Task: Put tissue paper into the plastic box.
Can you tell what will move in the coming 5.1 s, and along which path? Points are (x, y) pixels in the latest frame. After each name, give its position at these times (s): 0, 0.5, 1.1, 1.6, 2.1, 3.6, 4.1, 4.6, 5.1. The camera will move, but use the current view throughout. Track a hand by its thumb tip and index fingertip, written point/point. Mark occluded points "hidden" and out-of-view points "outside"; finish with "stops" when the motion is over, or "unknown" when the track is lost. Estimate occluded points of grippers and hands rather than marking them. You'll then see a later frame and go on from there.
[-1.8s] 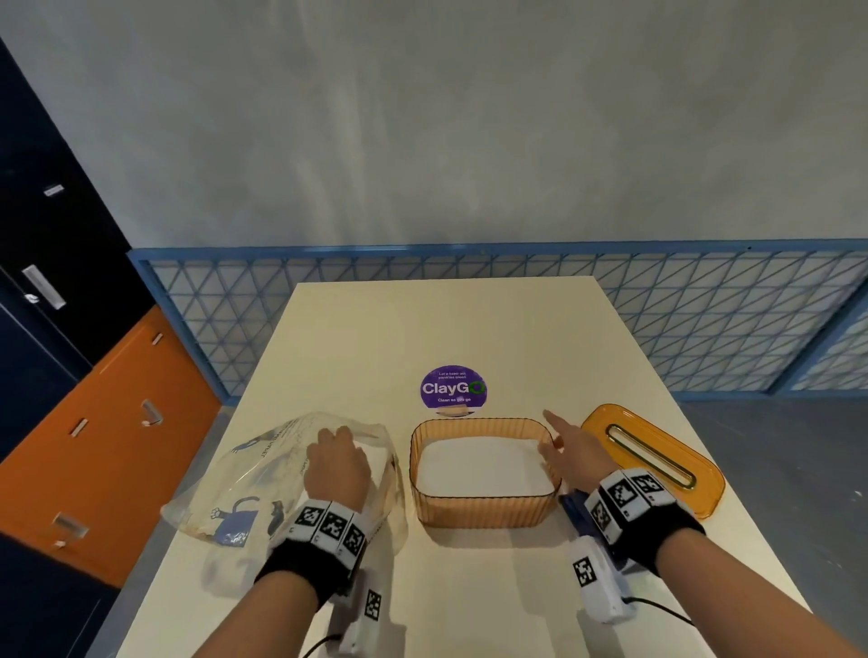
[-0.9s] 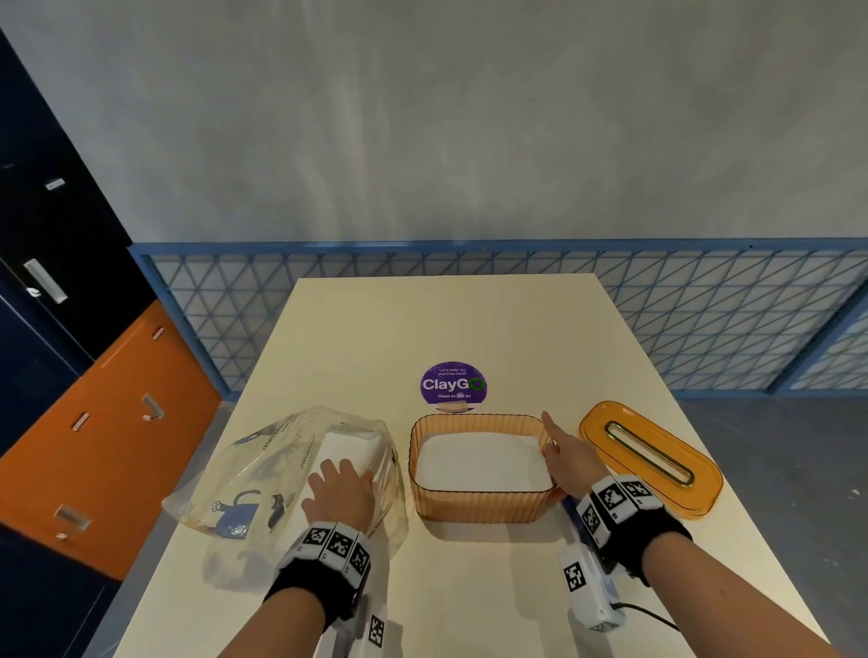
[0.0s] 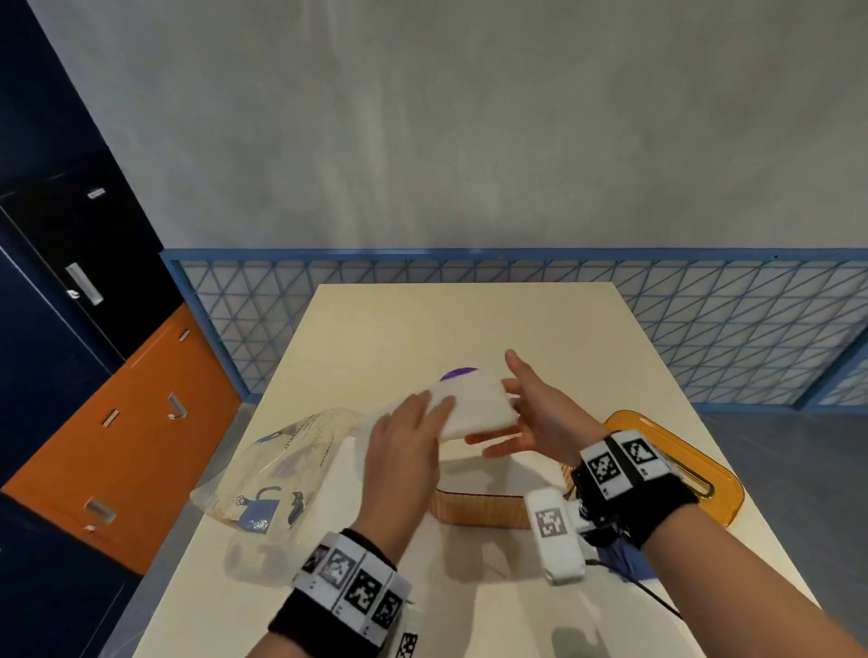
white tissue paper bundle: (458, 407) (493, 393) (499, 438) (507, 458) (495, 465) (496, 464) (496, 464) (496, 464) hidden
white tissue paper bundle: hidden (353, 482) (353, 482) (353, 482) (353, 482) (355, 467) (446, 382) (495, 388) (494, 441)
left hand: (418, 443)/(449, 400) (439, 406)/(407, 369) (443, 424)/(430, 384) (447, 447)/(444, 385) (444, 476)/(469, 442) (367, 488)/(363, 471) (416, 415)/(425, 374) (440, 414)/(420, 391) (450, 438)/(446, 409)
right hand: (496, 359)/(465, 394) (522, 370)/(510, 362) (550, 433)/(543, 420) (546, 447)/(542, 413) (537, 483)/(517, 449) (566, 459)/(557, 417) (505, 357)/(484, 404) (517, 375)/(508, 366) (538, 443)/(539, 423)

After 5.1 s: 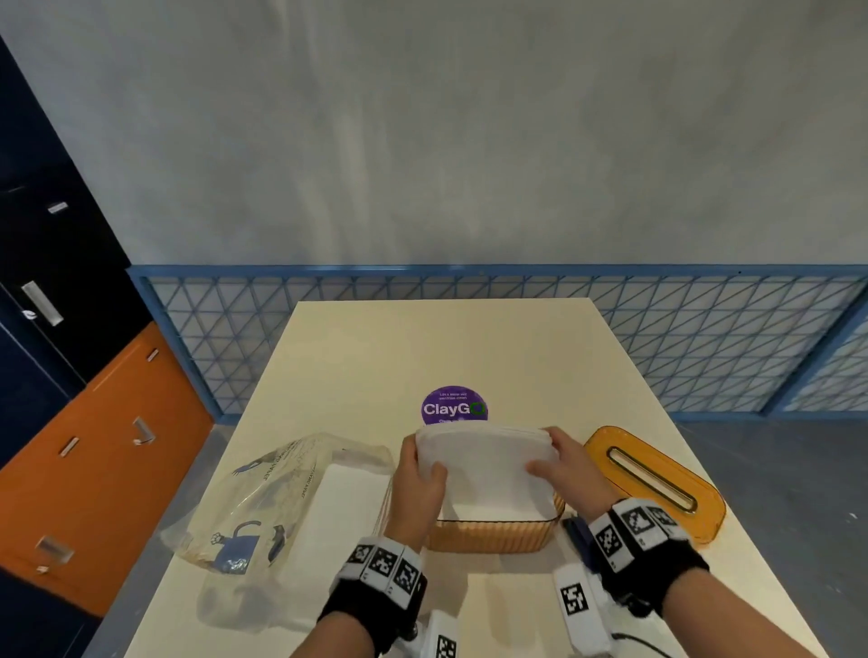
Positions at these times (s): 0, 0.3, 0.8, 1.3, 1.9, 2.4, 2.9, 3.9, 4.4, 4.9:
white tissue paper bundle: (486, 467) (482, 447) (481, 459) (488, 460) (487, 463) (490, 464) (492, 481) (486, 487) stops
white tissue paper bundle: (336, 521) (336, 521) (336, 521) (336, 521) (336, 521) (336, 521) (336, 521) (336, 521) (336, 521) (352, 498)
left hand: (439, 463)/(434, 433) (428, 455)/(430, 436) (428, 464)/(430, 442) (437, 462)/(434, 437) (435, 451)/(427, 427) (439, 458)/(440, 432) (434, 472)/(425, 410) (442, 486)/(447, 477) (390, 525)/(354, 500) (362, 499)/(352, 495)
right hand: (528, 465)/(528, 445) (528, 450)/(523, 427) (532, 457)/(523, 431) (542, 471)/(529, 434) (536, 463)/(526, 434) (538, 465)/(531, 439) (538, 468)/(537, 426) (521, 472)/(506, 447) (555, 469)/(546, 437) (556, 468)/(548, 432)

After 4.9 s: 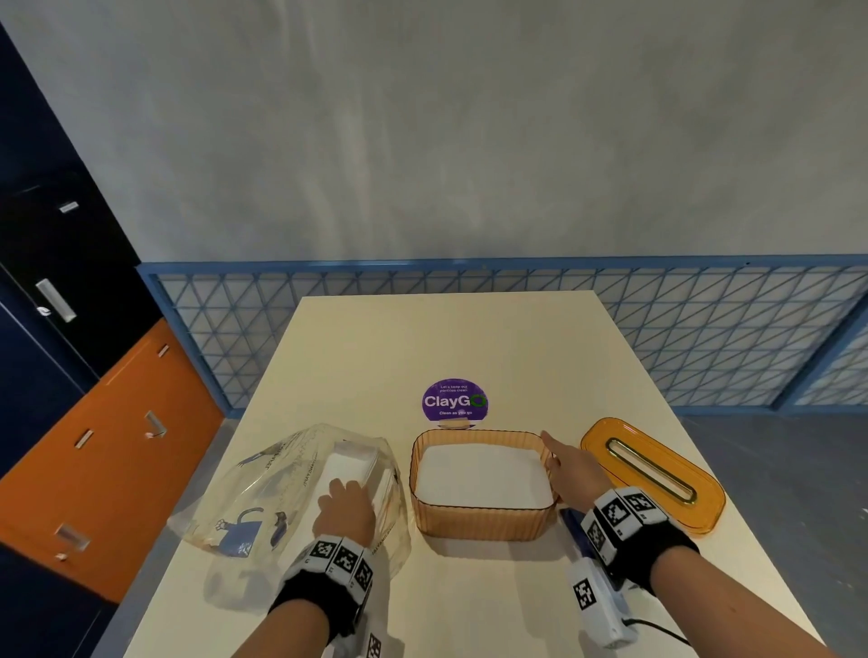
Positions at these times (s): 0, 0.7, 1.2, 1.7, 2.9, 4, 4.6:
white tissue paper bundle: (342, 482) (392, 420) (491, 414) (489, 468) (489, 457) (484, 474) (482, 478)
left hand: (361, 489)/(353, 485) (372, 439)/(378, 419) (427, 434)/(394, 394) (433, 451)/(433, 427) (431, 450)/(404, 395) (434, 481)/(485, 472) (367, 489)/(352, 478)
right hand: (552, 459)/(545, 423) (495, 395)/(480, 425) (502, 399)/(492, 392) (513, 458)/(518, 437) (533, 457)/(536, 430) (520, 501)/(488, 461) (551, 457)/(547, 435)

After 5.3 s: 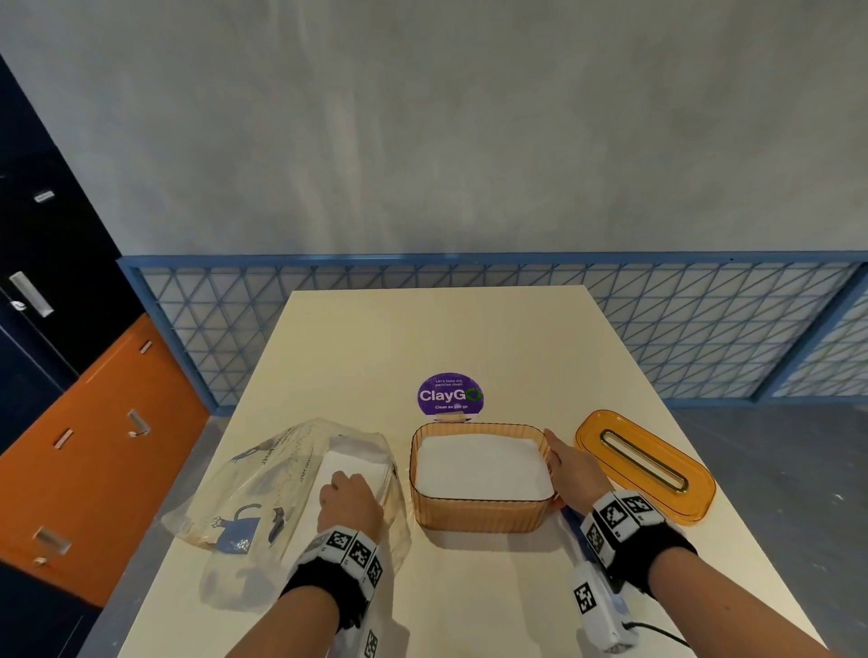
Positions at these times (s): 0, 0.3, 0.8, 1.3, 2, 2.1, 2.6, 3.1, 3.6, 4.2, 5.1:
white tissue paper bundle: (342, 482) (340, 482) (341, 482) (344, 454) (487, 406) (486, 400) (490, 448) (485, 426) (488, 460) (478, 470) (484, 471)
left hand: (372, 497)/(358, 485) (366, 502)/(360, 491) (365, 503)/(359, 481) (334, 471)/(338, 467) (428, 423)/(409, 387) (424, 422)/(406, 389) (434, 437)/(441, 417) (429, 416)/(420, 385) (429, 442)/(427, 388) (426, 475)/(468, 448) (379, 506)/(357, 489)
right hand: (551, 451)/(546, 425) (551, 451)/(545, 428) (553, 451)/(545, 428) (550, 449)/(545, 423) (512, 388)/(499, 379) (510, 383)/(498, 372) (517, 444)/(517, 426) (527, 427)/(525, 411) (533, 458)/(534, 428) (513, 497)/(486, 456) (558, 457)/(546, 418)

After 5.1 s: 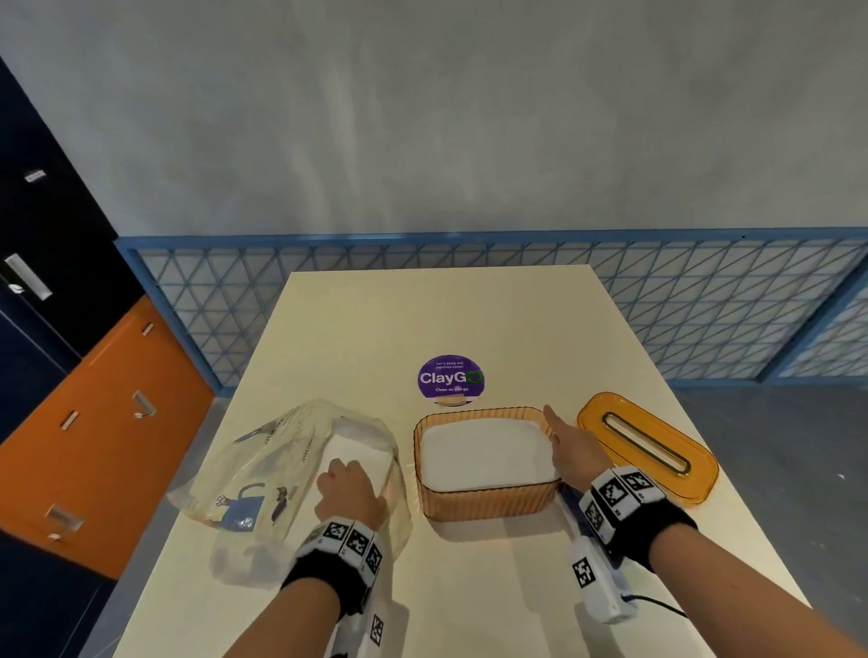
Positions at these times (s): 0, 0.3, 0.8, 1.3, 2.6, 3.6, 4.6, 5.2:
white tissue paper bundle: (349, 465) (351, 465) (349, 458) (433, 378) (494, 447) (491, 453) (490, 461) (490, 461)
white tissue paper bundle: hidden hidden hidden hidden (338, 485) (338, 485) (349, 469) (334, 451)
left hand: (379, 488)/(357, 471) (372, 477)/(356, 474) (341, 480)/(344, 471) (394, 411)/(409, 367) (435, 438)/(403, 384) (448, 478)/(470, 435) (352, 502)/(345, 484) (308, 475)/(320, 464)
right hand: (559, 441)/(548, 402) (558, 439)/(547, 399) (558, 440)/(547, 400) (468, 348)/(447, 385) (539, 431)/(536, 410) (522, 475)/(491, 431) (551, 447)/(541, 413) (548, 450)/(541, 416)

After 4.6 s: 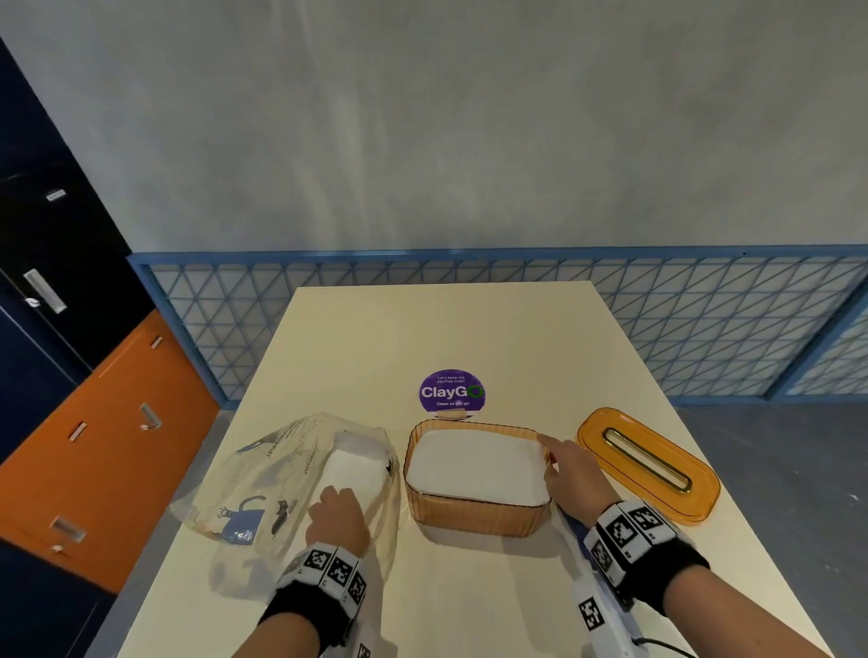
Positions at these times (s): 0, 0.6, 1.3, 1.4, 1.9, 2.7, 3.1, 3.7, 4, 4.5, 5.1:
white tissue paper bundle: (349, 482) (334, 463) (504, 402) (512, 383) (483, 455) (485, 463) (482, 461) (469, 459) (467, 459) (474, 461) (477, 452)
left hand: (351, 515)/(345, 497) (309, 487)/(320, 476) (479, 469)/(449, 394) (449, 436)/(409, 379) (430, 441)/(411, 390) (421, 445)/(428, 398) (422, 433)/(429, 405) (429, 420)/(432, 420) (436, 429)/(438, 430) (431, 447)/(440, 447) (423, 468)/(434, 476)
right hand: (549, 462)/(539, 428) (546, 465)/(539, 431) (509, 383)/(502, 363) (516, 370)/(506, 356) (528, 441)/(520, 420) (535, 448)/(528, 414) (524, 445)/(522, 409) (489, 478)/(495, 446) (485, 476)/(491, 405) (509, 444)/(497, 411) (517, 472)/(513, 471)

